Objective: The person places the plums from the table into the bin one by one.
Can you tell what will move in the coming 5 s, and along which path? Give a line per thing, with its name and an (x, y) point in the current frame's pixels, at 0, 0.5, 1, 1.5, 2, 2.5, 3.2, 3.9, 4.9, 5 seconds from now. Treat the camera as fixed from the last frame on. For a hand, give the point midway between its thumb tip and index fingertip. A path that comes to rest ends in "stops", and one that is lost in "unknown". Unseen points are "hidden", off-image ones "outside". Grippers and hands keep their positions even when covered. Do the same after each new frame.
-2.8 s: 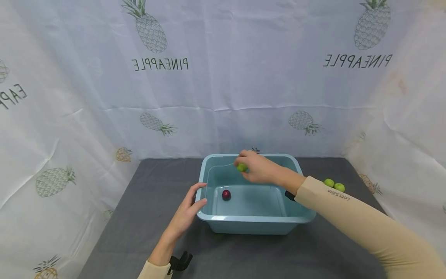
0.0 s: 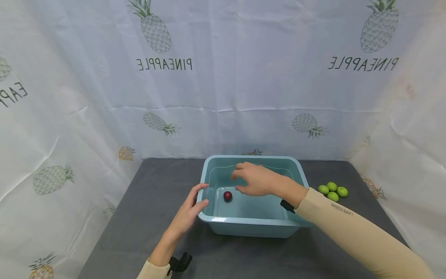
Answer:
right hand: (235, 188) (251, 182) (272, 178) (300, 174) (321, 176) (330, 182) (336, 191) (337, 198) stops

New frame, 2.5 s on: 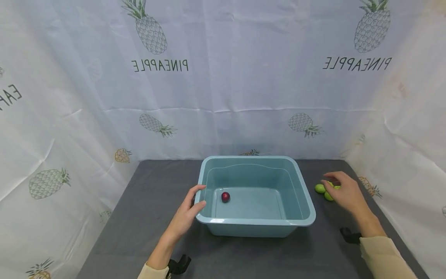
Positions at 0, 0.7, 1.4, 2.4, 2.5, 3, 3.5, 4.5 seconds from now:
green plum: (329, 196) (329, 196) (331, 195) (332, 197) (332, 196) (329, 190) (322, 185) (312, 170)
right hand: (327, 181) (332, 189) (333, 196) (332, 197) (332, 196) (328, 189) (322, 183) (310, 170)

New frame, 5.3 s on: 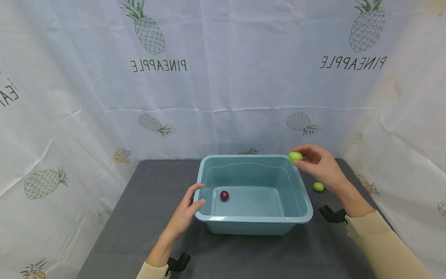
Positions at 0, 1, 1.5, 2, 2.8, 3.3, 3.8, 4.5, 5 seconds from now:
green plum: (295, 157) (276, 147) (266, 144) (256, 145) (239, 157) (233, 171) (228, 179) (223, 191) hidden
right hand: (295, 158) (276, 148) (266, 146) (254, 145) (236, 159) (230, 173) (225, 182) (222, 189) (224, 182)

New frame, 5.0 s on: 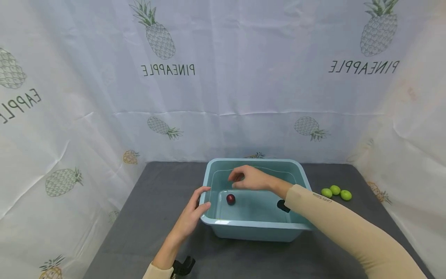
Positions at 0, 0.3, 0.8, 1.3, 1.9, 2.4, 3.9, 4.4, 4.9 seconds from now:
right hand: (230, 185) (233, 169) (246, 159) (271, 164) (309, 159) (328, 163) (353, 188) stops

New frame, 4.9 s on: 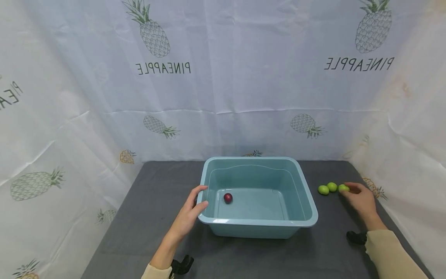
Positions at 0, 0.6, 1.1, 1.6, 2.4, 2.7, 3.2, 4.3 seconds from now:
green plum: (344, 189) (344, 182) (340, 175) (334, 167) (319, 161) (311, 158) (301, 153) (279, 145)
right hand: (349, 188) (347, 181) (342, 174) (336, 166) (318, 160) (312, 158) (304, 154) (279, 145)

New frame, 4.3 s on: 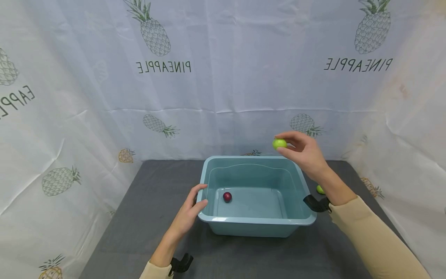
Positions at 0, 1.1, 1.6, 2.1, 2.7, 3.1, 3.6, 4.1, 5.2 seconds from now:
green plum: (280, 144) (255, 146) (250, 148) (245, 153) (241, 162) (239, 166) (235, 174) (234, 181) hidden
right hand: (279, 144) (253, 146) (248, 149) (243, 154) (238, 164) (236, 169) (231, 177) (231, 184) (237, 167)

